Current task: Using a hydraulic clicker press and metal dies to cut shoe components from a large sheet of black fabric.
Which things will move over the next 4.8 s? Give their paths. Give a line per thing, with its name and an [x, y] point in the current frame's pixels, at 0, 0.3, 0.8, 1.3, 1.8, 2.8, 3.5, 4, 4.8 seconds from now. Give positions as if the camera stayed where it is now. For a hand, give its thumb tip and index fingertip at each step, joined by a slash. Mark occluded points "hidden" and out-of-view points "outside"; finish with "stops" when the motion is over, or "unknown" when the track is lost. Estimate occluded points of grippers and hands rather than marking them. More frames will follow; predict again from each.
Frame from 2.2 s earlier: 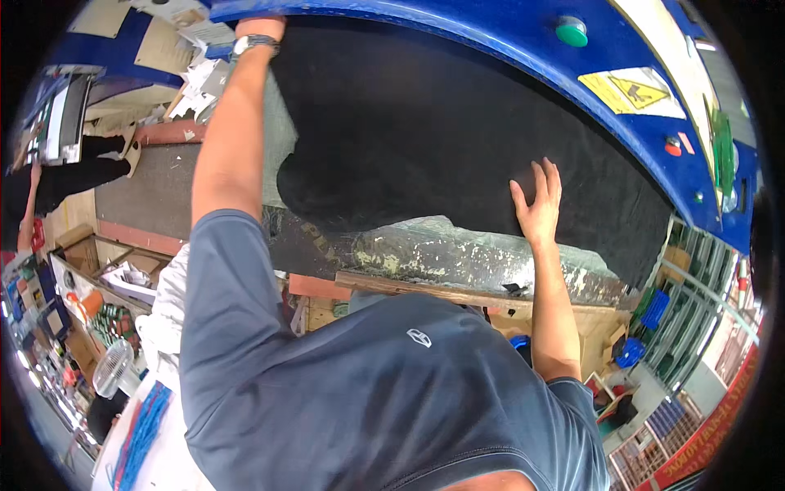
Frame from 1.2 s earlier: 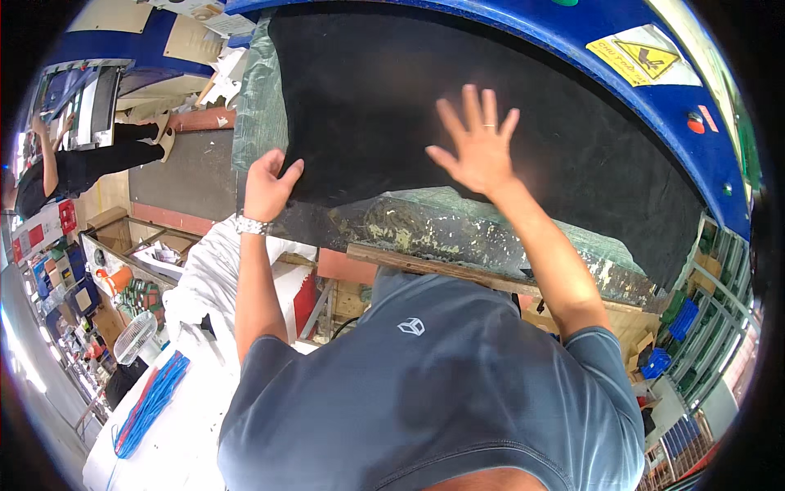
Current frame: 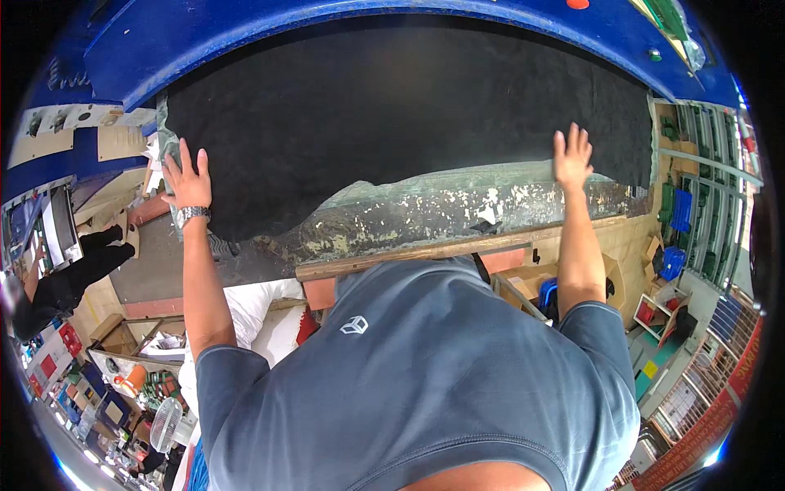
large black fabric sheet: [405, 104] [406, 106] [422, 103] [422, 92] [431, 91] [380, 93] stops
green tapered metal cutting die: hidden hidden hidden hidden hidden hidden [419, 408] [419, 408] [405, 390]
left hand: [204, 152]/[182, 140] [360, 186]/[352, 164] [406, 138]/[403, 135] [424, 165]/[430, 135] [447, 153]/[427, 155] [410, 154]/[402, 123] [445, 230]/[440, 218] [447, 349]/[441, 345] [402, 392]/[397, 385]
right hand: [556, 134]/[574, 124] [496, 171]/[501, 151] [475, 153]/[479, 133] [471, 121]/[474, 121] [489, 163]/[488, 151] [604, 130]/[615, 119] [584, 124]/[585, 114] [457, 235]/[446, 242] [501, 273]/[488, 264]

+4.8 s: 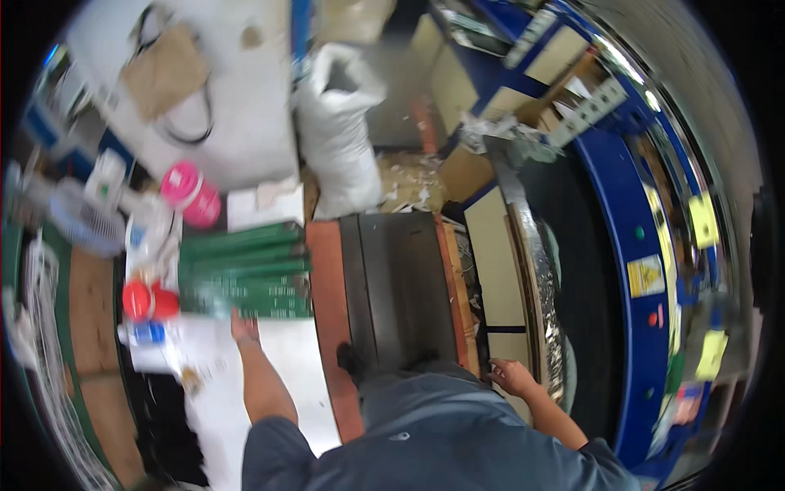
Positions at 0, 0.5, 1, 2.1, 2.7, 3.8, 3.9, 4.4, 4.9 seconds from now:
green tapered metal cutting die: [245, 295] [251, 317] [321, 328] [592, 262] [581, 240] [561, 244] [560, 245] [570, 240] [571, 245]
green tapered metal cutting die: [245, 308] [249, 330] [316, 339] [547, 258] [547, 249] [547, 249] [547, 249] [547, 249] [571, 244]
left hand: [232, 305]/[238, 300] [237, 320]/[242, 317] [300, 328]/[306, 324] [545, 245]/[540, 249] [547, 244]/[533, 262] [530, 182]/[536, 177] [530, 181]/[536, 177] [558, 237]/[560, 236] [572, 246]/[568, 244]
right hand: [492, 374]/[493, 361] [480, 382]/[480, 369] [447, 335]/[442, 318] [578, 300]/[585, 286] [569, 311]/[594, 308] [560, 318]/[570, 317] [561, 317]/[571, 316] [561, 319]/[575, 319] [589, 343]/[590, 343]

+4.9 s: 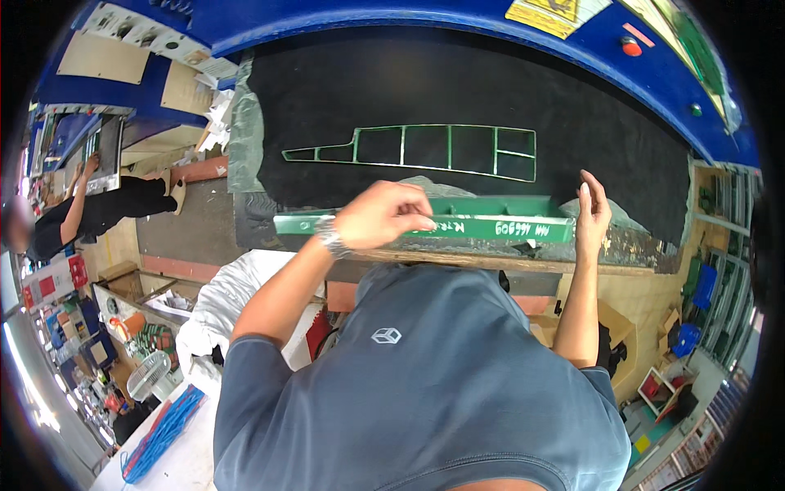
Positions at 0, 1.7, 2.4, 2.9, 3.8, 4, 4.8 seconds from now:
large black fabric sheet: [454, 110] [454, 110] [454, 110] [454, 110] [303, 133] [294, 139] [432, 149]
green tapered metal cutting die: [427, 221] [393, 128] [399, 125] [392, 119] stops
worn sliding press table: [454, 215] [454, 215] [454, 215] [454, 215] [411, 181] [421, 178] [416, 195]
left hand: [432, 226]/[424, 222] [274, 139]/[271, 132] [275, 138]/[273, 129] [318, 148]/[313, 133] [381, 208]/[379, 189] [378, 203]/[376, 185] [369, 225]/[370, 211]
right hand: [582, 187]/[584, 173] [442, 116]/[440, 86] [532, 128]/[531, 118] [550, 132]/[549, 123] [442, 194]/[457, 189] [453, 224]/[467, 206] [453, 238]/[467, 226]

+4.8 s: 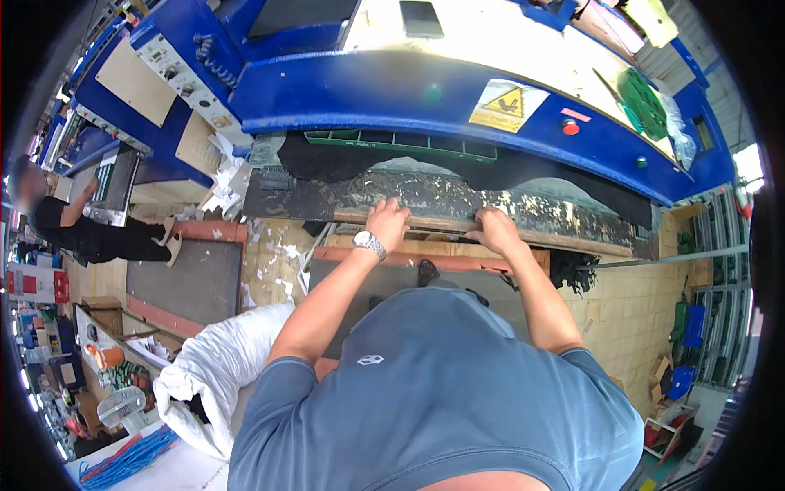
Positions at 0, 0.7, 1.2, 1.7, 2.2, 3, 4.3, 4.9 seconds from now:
large black fabric sheet: [454, 160] [348, 137] stops
green tapered metal cutting die: [402, 145] [398, 185] [442, 259] [430, 253] stops
green tapered metal cutting die: [403, 172] [403, 172] [403, 172] [403, 172] [403, 172] [391, 162] [457, 204] [457, 204]
tapered black fabric cutout: hidden hidden [398, 191] [400, 143] [324, 155] [292, 225] stops
tapered black fabric cutout: hidden hidden hidden hidden hidden [352, 158] [327, 174] [295, 227]
worn sliding press table: [442, 199] [407, 248] stops
left hand: [404, 226]/[405, 213] [299, 184]/[309, 191] [335, 188]/[328, 186] [411, 151]/[401, 134] [357, 228]/[354, 222] [282, 257]/[280, 253] [266, 174]/[259, 188] [279, 302]/[280, 307]
right hand: [472, 231]/[481, 220] [427, 201]/[435, 196] [469, 276]/[476, 271] [413, 167]/[413, 148] [295, 84]/[296, 88] [376, 174]/[362, 136] [417, 165]/[424, 162] [306, 136]/[310, 134]

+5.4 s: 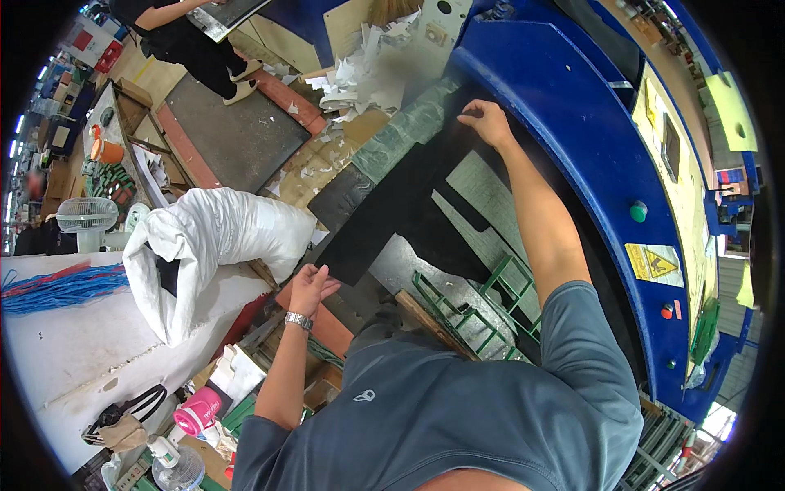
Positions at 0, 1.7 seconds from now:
tapered black fabric cutout: [395, 205] outside
tapered black fabric cutout: [390, 199] [393, 377]
left hand: [325, 266]/[324, 267] [421, 432]/[432, 399]

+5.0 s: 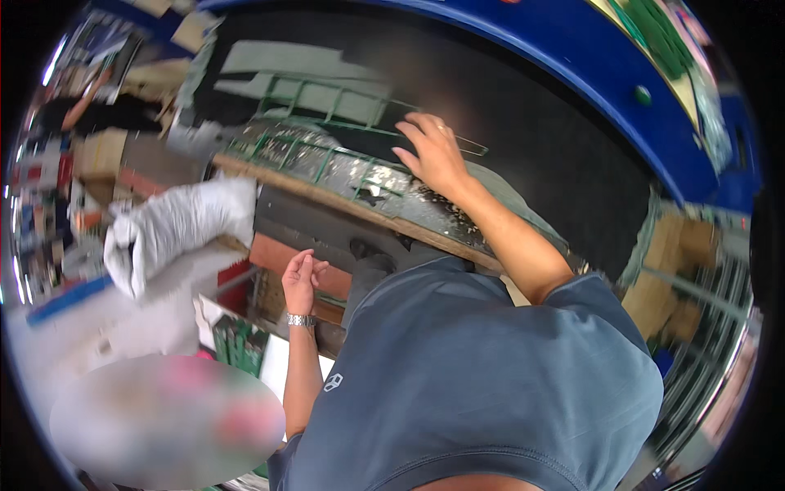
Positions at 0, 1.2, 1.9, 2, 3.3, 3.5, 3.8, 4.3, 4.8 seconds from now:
green tapered metal cutting die: [321, 162] [321, 162] [321, 162] [321, 162] [318, 162] [348, 160] [438, 146] [506, 114] [504, 114]
green tapered metal cutting die: [368, 113] [481, 132] [485, 140] stops
left hand: [309, 258]/[312, 252] [380, 135]/[375, 117] [375, 135]/[372, 124] [375, 136]/[372, 124] [326, 198]/[354, 151] [366, 202]/[397, 151] [450, 183]/[480, 137] [386, 79]/[384, 67] [394, 92]/[391, 81]
right hand: [396, 152]/[399, 127] [504, 177]/[517, 137] [551, 200]/[574, 191] [550, 200]/[574, 191] [468, 200]/[481, 176] [424, 211]/[436, 162] [492, 202]/[506, 141] [550, 167]/[562, 124] [548, 170]/[555, 129]

